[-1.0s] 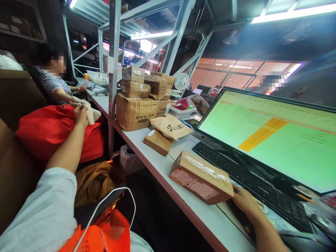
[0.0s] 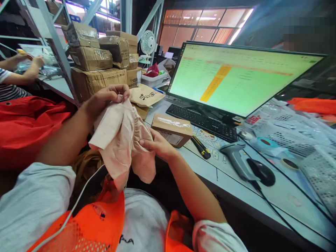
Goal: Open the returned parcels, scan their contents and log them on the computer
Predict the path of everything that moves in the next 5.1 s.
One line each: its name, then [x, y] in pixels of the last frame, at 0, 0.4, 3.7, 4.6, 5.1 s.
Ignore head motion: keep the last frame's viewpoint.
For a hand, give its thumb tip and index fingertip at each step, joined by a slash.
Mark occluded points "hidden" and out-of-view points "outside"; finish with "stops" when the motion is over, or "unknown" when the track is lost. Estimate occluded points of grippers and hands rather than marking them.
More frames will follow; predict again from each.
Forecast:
beige fabric garment: [124, 140] [143, 134] [121, 135] [129, 139] [133, 152]
silver printed plastic pouch: hidden hidden [4, 29] [8, 107] [101, 132]
left hand: [125, 94]/[126, 100] [118, 118]/[115, 113] [84, 121]/[83, 125] [23, 109]/[19, 112] [70, 96]/[74, 96]
right hand: [140, 141]/[135, 127] [158, 133]/[156, 121] [141, 119]/[143, 119] [136, 127]/[135, 124] [134, 128]/[130, 119]

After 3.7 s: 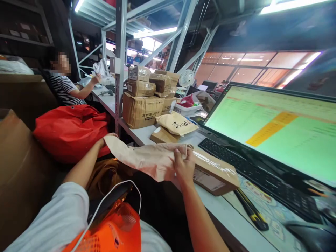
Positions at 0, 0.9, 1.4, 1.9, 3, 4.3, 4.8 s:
beige fabric garment: [150, 157] [157, 164] [161, 182] [153, 203] [151, 189] [160, 210] [161, 212]
silver printed plastic pouch: [101, 69] [80, 113] [134, 149] [165, 152] [164, 153] [161, 149] [161, 150]
left hand: [120, 134]/[118, 137] [86, 116]/[83, 118] [127, 117]/[127, 117] [176, 119]/[178, 119] [158, 176]/[160, 152] [135, 154]/[143, 153] [139, 152]/[143, 151]
right hand: [177, 149]/[178, 150] [166, 155]/[166, 151] [167, 157]/[163, 145] [167, 195]/[164, 187] [168, 180]/[166, 165] [180, 184]/[174, 184] [181, 185]/[174, 184]

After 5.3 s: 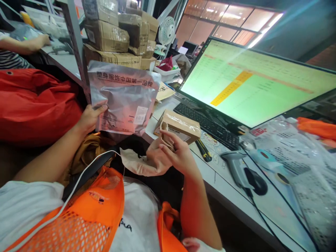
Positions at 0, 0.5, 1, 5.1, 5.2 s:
beige fabric garment: [147, 160] [156, 135] [128, 137] hidden hidden
silver printed plastic pouch: [122, 98] [123, 96] [151, 126] hidden hidden
left hand: [109, 106]/[108, 101] [108, 101]/[108, 101] [122, 113]/[130, 116] [140, 102]/[137, 96] [149, 114]/[148, 102]
right hand: [160, 145]/[158, 131] [171, 115]/[164, 100] [135, 98]/[131, 95] [222, 162]/[216, 161] [229, 164]/[224, 161]

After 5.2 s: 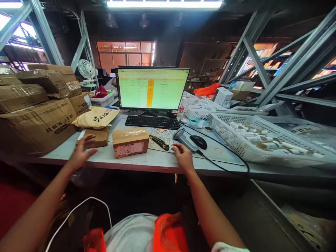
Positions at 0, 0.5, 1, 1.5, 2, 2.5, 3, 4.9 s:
grey barcode scanner: [185, 139] [181, 135] [181, 136] [171, 129] [168, 128] [178, 136] stops
left hand: [96, 147]/[92, 136] [125, 151]/[113, 133] [122, 150]/[113, 133] [123, 152]/[113, 135] [124, 150]/[113, 137] [125, 153]/[114, 135] [123, 154]/[121, 137] unknown
right hand: [175, 145]/[174, 144] [179, 141]/[185, 137] [179, 140]/[184, 138] [167, 125]/[165, 122] [164, 127]/[163, 126] [154, 136]/[154, 133] [152, 134]/[149, 136] [161, 149]/[158, 136]

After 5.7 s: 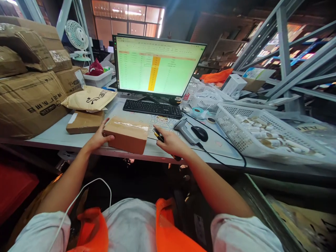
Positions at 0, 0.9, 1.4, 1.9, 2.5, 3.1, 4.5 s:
small taped cardboard box with label: [126, 135] [129, 136] [129, 145] [127, 140] [126, 133] [126, 129] [125, 130]
yellow and black utility knife: [164, 142] [157, 118] [135, 111] [152, 114] [158, 127] [163, 137] [163, 137]
left hand: [116, 137]/[111, 120] [118, 144]/[117, 126] [119, 145]/[117, 128] unknown
right hand: [158, 142]/[153, 125] [147, 124]/[139, 118] [109, 133]/[113, 127] [122, 130]/[124, 131] [155, 132]/[151, 128] [129, 110]/[133, 114] [150, 128]/[144, 127]

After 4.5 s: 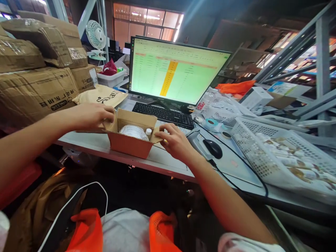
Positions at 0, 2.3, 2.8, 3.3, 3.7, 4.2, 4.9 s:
white bubble-wrapped item: [133, 132] [133, 132] [133, 132] [133, 132] [142, 128] [145, 127] [140, 130]
flat clear plastic packet: hidden hidden hidden [127, 123] [127, 131] stops

